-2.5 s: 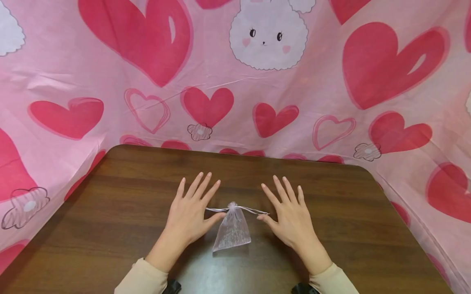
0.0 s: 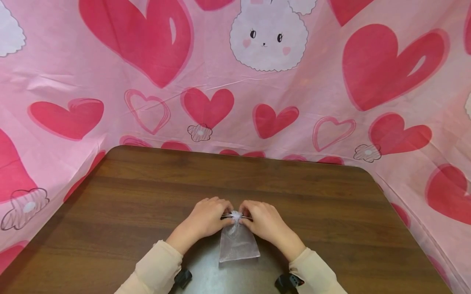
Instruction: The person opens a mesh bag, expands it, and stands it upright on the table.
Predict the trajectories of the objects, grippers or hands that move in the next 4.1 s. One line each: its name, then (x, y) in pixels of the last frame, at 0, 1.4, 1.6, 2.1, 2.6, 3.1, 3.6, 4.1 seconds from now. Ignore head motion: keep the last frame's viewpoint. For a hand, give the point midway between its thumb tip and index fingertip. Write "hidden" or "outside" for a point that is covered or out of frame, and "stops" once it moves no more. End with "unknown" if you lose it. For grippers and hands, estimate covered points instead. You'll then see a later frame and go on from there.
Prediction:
sheer white mesh drawstring bag: (238, 240) (243, 227) (243, 227) (243, 223) (243, 219) stops
left hand: (232, 220) (240, 208) (239, 209) (236, 206) (234, 203) (232, 202) (231, 201) (227, 198)
right hand: (239, 220) (248, 208) (248, 208) (251, 207) (254, 204) (255, 204) (257, 203) (260, 202)

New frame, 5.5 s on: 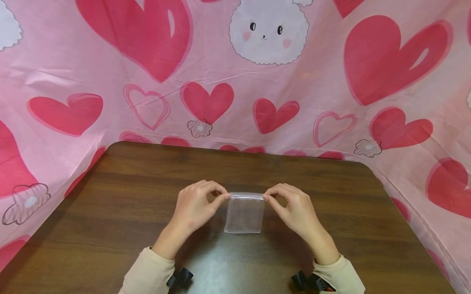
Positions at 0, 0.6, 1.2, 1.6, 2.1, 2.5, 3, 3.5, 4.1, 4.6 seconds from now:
sheer white mesh drawstring bag: (245, 213) (245, 215) (243, 217) (244, 207) (243, 204) (243, 201) (246, 199) (247, 192) (248, 181) (243, 174)

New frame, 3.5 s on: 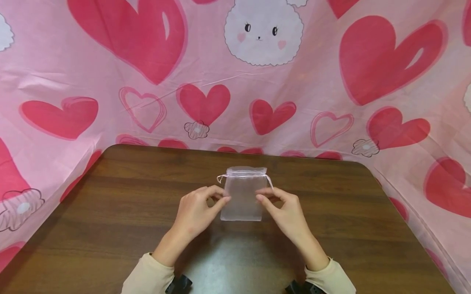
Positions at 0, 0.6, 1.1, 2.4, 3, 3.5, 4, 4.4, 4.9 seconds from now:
sheer white mesh drawstring bag: (244, 194) (244, 183) (240, 176) (242, 196) (241, 199) (243, 212) (242, 218) (240, 220) (244, 215)
left hand: (229, 199) (229, 197) (227, 197) (232, 199) (226, 195) (233, 204) (238, 208) stops
right hand: (256, 197) (254, 200) (254, 198) (255, 198) (262, 190) (250, 202) (245, 207) stops

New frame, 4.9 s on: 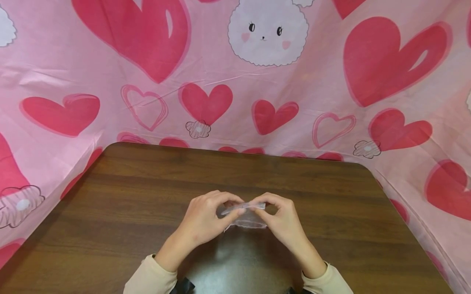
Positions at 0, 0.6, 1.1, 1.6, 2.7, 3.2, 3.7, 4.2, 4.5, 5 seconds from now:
sheer white mesh drawstring bag: (247, 216) (246, 218) (245, 204) (243, 204) (246, 207) (244, 208) (246, 211) (245, 212) (243, 212) (245, 215)
left hand: (243, 210) (241, 213) (235, 203) (238, 206) (239, 208) (240, 212) (242, 210) (237, 207) stops
right hand: (250, 209) (250, 207) (259, 197) (245, 211) (248, 209) (247, 211) (249, 211) (248, 209) (245, 211) (249, 209)

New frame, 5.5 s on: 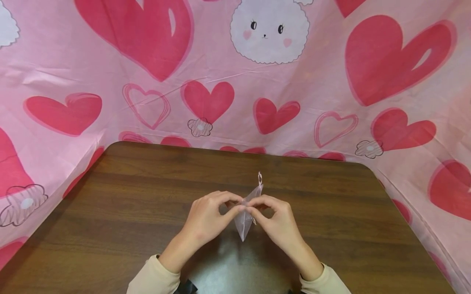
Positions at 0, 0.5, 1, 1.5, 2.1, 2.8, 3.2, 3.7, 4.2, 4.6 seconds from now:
sheer white mesh drawstring bag: (246, 213) (242, 207) (240, 209) (242, 210) (237, 207) (242, 210) (238, 208) (240, 210) stops
left hand: (244, 207) (235, 204) (235, 201) (241, 201) (234, 199) (242, 209) (233, 203) (239, 210) (236, 206) (239, 209)

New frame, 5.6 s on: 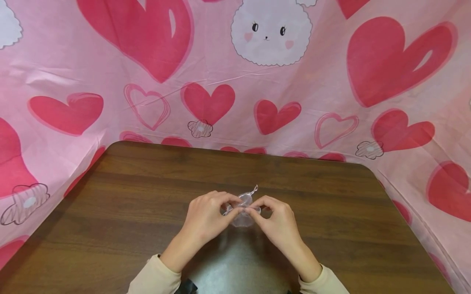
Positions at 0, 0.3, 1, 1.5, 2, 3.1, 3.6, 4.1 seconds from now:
left hand: (241, 209) (236, 203) (233, 199) (245, 207) (236, 204) (241, 208) (238, 206) (238, 207)

